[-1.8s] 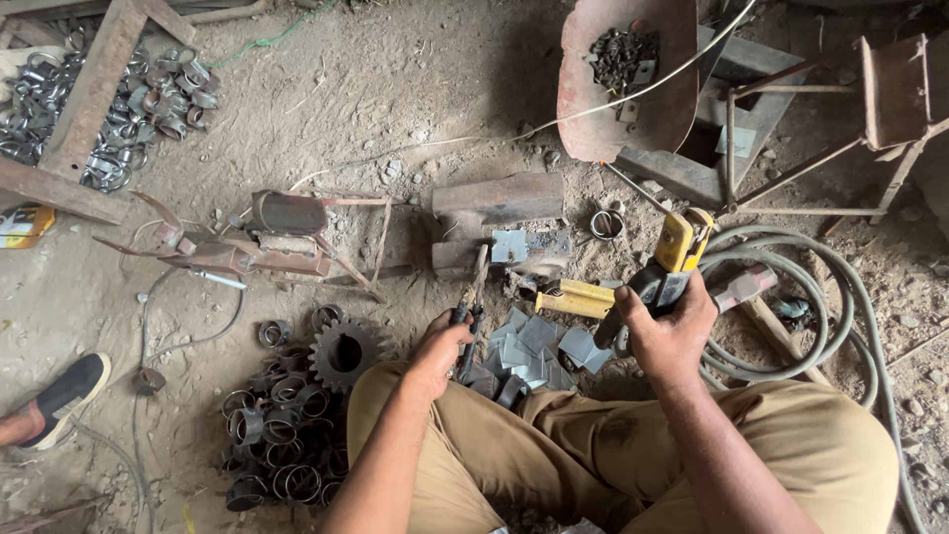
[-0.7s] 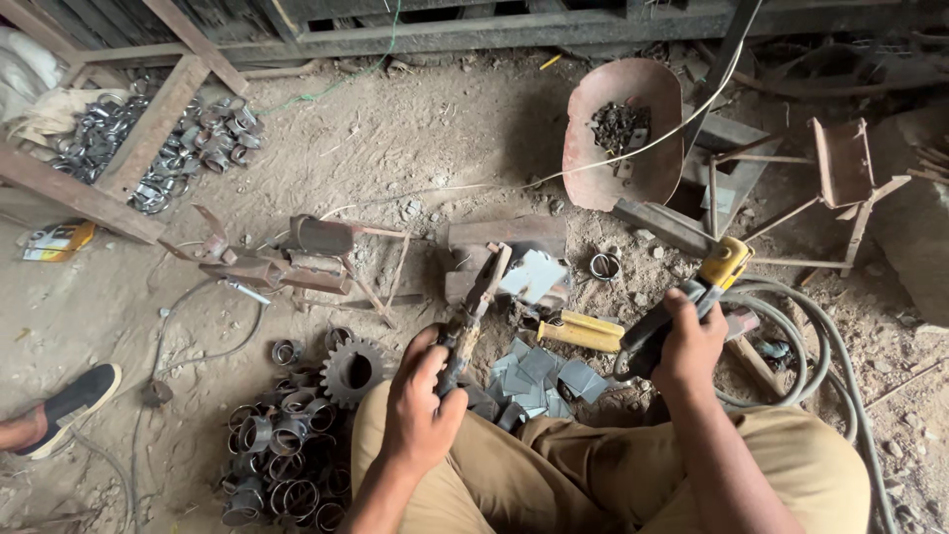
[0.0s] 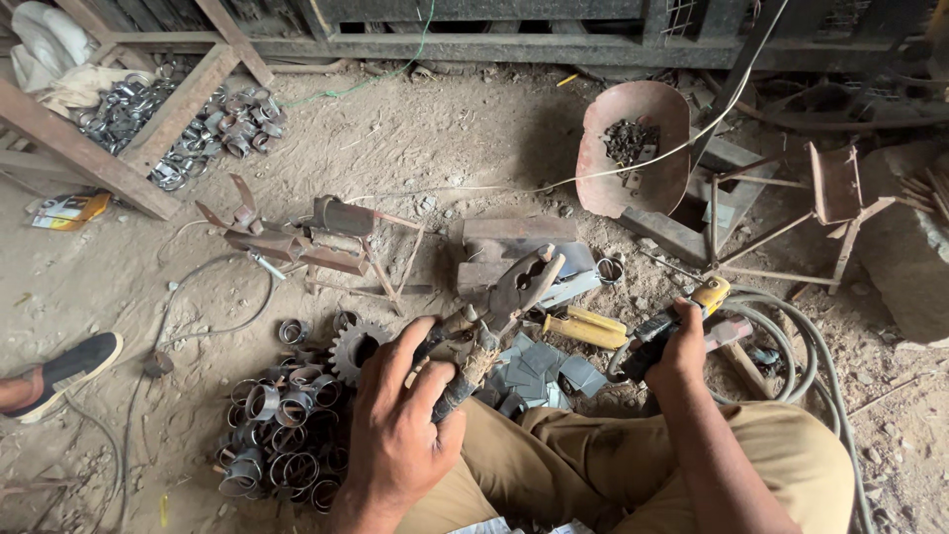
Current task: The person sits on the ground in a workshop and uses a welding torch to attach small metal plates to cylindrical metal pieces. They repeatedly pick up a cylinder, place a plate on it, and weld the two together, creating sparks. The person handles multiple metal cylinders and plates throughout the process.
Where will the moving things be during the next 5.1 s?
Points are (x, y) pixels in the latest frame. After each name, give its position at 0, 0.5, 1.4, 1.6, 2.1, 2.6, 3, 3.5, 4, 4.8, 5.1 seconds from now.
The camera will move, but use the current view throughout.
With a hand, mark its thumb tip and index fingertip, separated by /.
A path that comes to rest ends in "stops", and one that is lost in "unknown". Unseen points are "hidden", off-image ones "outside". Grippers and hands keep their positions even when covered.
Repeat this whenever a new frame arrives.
yellow and black welding electrode holder: (688, 314) (686, 312) (609, 322) (599, 324) (595, 325) (600, 325) (601, 325) (599, 324) (604, 320) (600, 322) (610, 322)
pliers with wrapped handles: (489, 326) (497, 324) (515, 291) stops
left hand: (448, 397)/(445, 367) (450, 399)/(447, 367) (507, 338)/(507, 313) (507, 335)/(506, 312) (506, 335)/(505, 308) (507, 333)/(505, 311) (506, 332)/(505, 316) (507, 332)/(505, 311) (509, 330)/(505, 313) (507, 326)/(506, 312) (513, 324)/(509, 304)
right hand: (679, 300)/(669, 310) (674, 299)/(666, 309) (580, 337)/(599, 325) (571, 340)/(592, 328) (572, 343)/(589, 332) (572, 342)/(588, 331) (574, 340)/(590, 327) (572, 340)/(588, 327) (576, 337)/(589, 330) stops

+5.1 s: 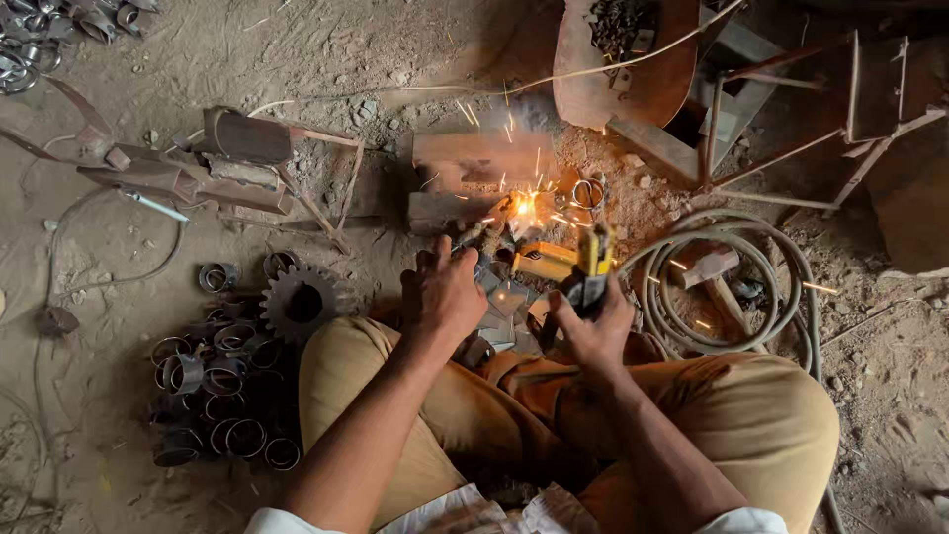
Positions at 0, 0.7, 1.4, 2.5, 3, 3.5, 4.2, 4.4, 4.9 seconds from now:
yellow and black welding electrode holder: (592, 273) (593, 270) (645, 260) (682, 258) (685, 257) (690, 260) (688, 253) (689, 250) (688, 245)
pliers with wrapped handles: (473, 234) (472, 235) (478, 251) (422, 342) (422, 369) (425, 424) (389, 412) (389, 404) (397, 423)
metal ring with square plate attached: (520, 221) (522, 219) (519, 215) (516, 247) (527, 264) (549, 301) (505, 292) stops
left hand: (478, 280)/(472, 256) (473, 286)/(468, 267) (464, 296)/(458, 276) (406, 432)/(414, 411) (390, 470)/(407, 448) (381, 524)/(404, 473) (361, 525)/(381, 480) (362, 519)/(380, 494) (377, 527)/(387, 512)
right hand: (556, 298)/(572, 288) (558, 289)/(577, 281) (605, 276)/(618, 275) (663, 255)/(658, 263) (663, 257)/(658, 263) (666, 260)/(660, 262) (660, 256)/(660, 258) stops

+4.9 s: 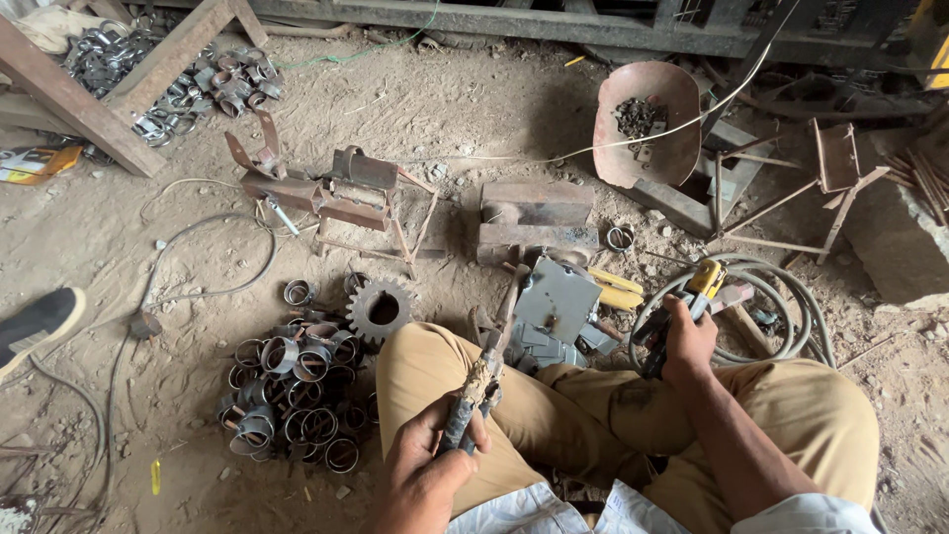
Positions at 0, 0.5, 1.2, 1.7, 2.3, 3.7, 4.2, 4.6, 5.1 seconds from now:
yellow and black welding electrode holder: (695, 294) (704, 285) hidden hidden hidden (687, 301) (795, 301) hidden hidden
pliers with wrapped handles: (485, 374) (427, 354) outside (214, 528) outside hidden hidden outside outside
metal ring with square plate attached: (555, 300) (496, 264) (204, 488) (182, 463) (169, 472) stops
left hand: (465, 460)/(474, 448) (427, 426)/(436, 421) outside (229, 522)/(237, 526) outside (299, 366)/(288, 356) (291, 368)/(285, 360) (240, 362)/(217, 350) (204, 444)/(183, 439)
right hand: (670, 299)/(671, 304) (677, 282)/(673, 294) (634, 284)/(632, 297) unknown

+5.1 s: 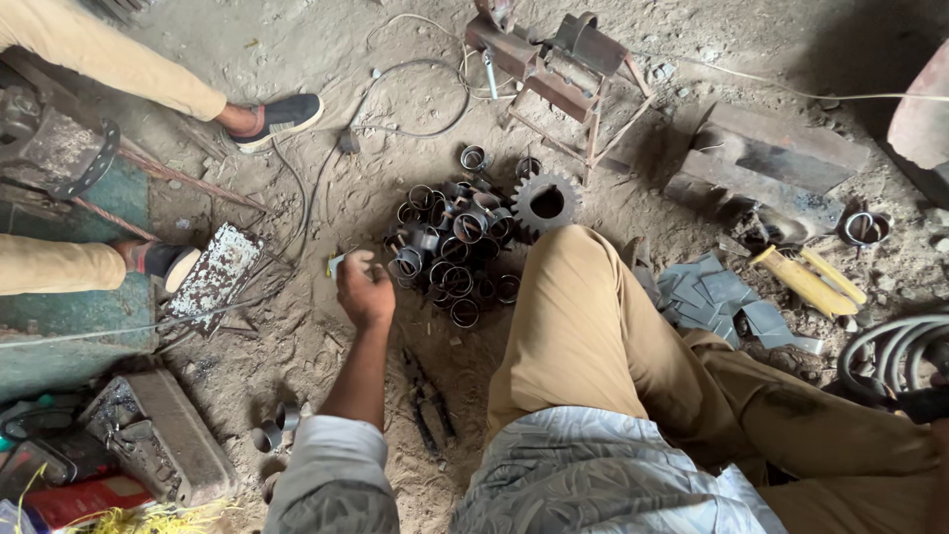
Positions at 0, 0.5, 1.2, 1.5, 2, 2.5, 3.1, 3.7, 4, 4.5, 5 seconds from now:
cylindrical metal ring with pin: hidden (400, 260) (462, 225) (654, 207) (778, 215) (787, 228) (895, 222) outside (924, 242) (814, 238) (812, 236)
left hand: (378, 266)/(366, 255) (417, 262)/(392, 272) (433, 223)/(446, 211) (615, 194)/(634, 190) (755, 235)/(757, 193) (743, 258)/(756, 193) (831, 249)/(842, 191) outside (857, 270)/(872, 219) (774, 262)/(791, 203) (667, 297)/(672, 261)
right hand: outside outside/(944, 349) outside outside outside outside outside outside outside outside outside

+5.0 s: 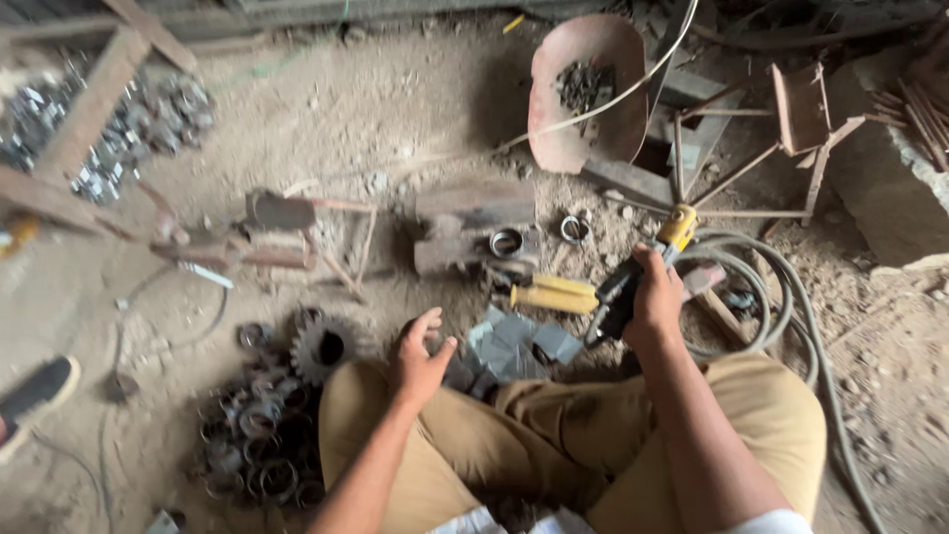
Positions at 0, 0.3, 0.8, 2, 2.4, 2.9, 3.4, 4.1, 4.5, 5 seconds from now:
yellow and black welding electrode holder: (661, 252) (655, 259) (651, 250) (660, 242) (661, 243) (658, 241) (595, 260) (574, 265) stops
small square metal plate: hidden hidden (495, 305) (510, 242) stops
left hand: (455, 339)/(441, 308) (499, 345)/(490, 323) (520, 340)/(500, 313) (505, 265)/(499, 221) (502, 262)/(495, 220) (501, 260)/(494, 219) (505, 263)/(496, 210) (503, 261)/(499, 205) (502, 261)/(498, 205) (505, 260)/(499, 219)
right hand: (641, 247)/(637, 254) (633, 257)/(631, 264) (633, 250)/(630, 259) (638, 246)/(634, 253) (640, 244)/(636, 251) (632, 245)/(630, 252) (566, 275)/(579, 276) (546, 282)/(563, 284) stops

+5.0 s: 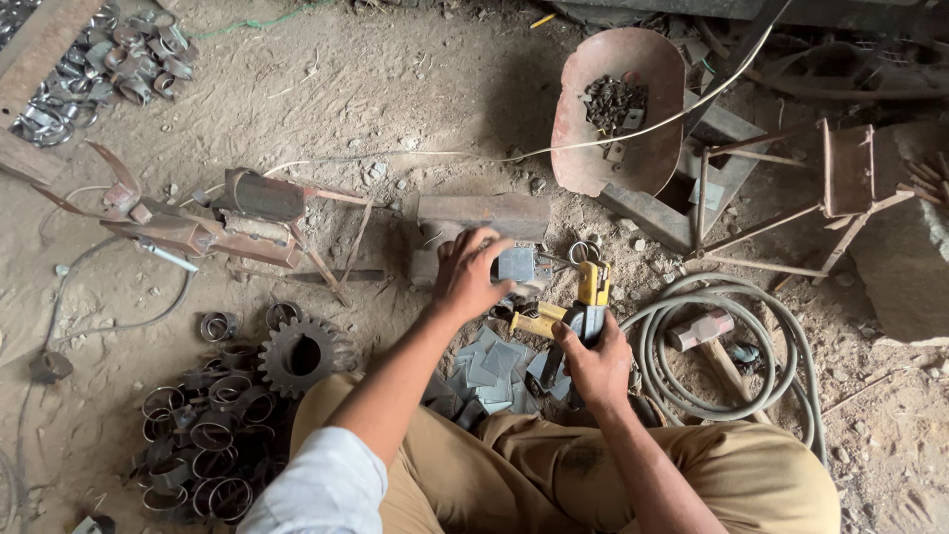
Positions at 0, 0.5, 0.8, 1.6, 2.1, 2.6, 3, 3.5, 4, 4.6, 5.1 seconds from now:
left hand: (510, 287)/(508, 242) (487, 307)/(508, 269) (482, 307)/(511, 266) (482, 308)/(512, 269) (487, 307)/(511, 273) (483, 307)/(513, 269) (482, 307)/(511, 268) (486, 305)/(513, 269) (495, 302)/(510, 268) (486, 311)/(514, 268) (493, 306)/(514, 265)

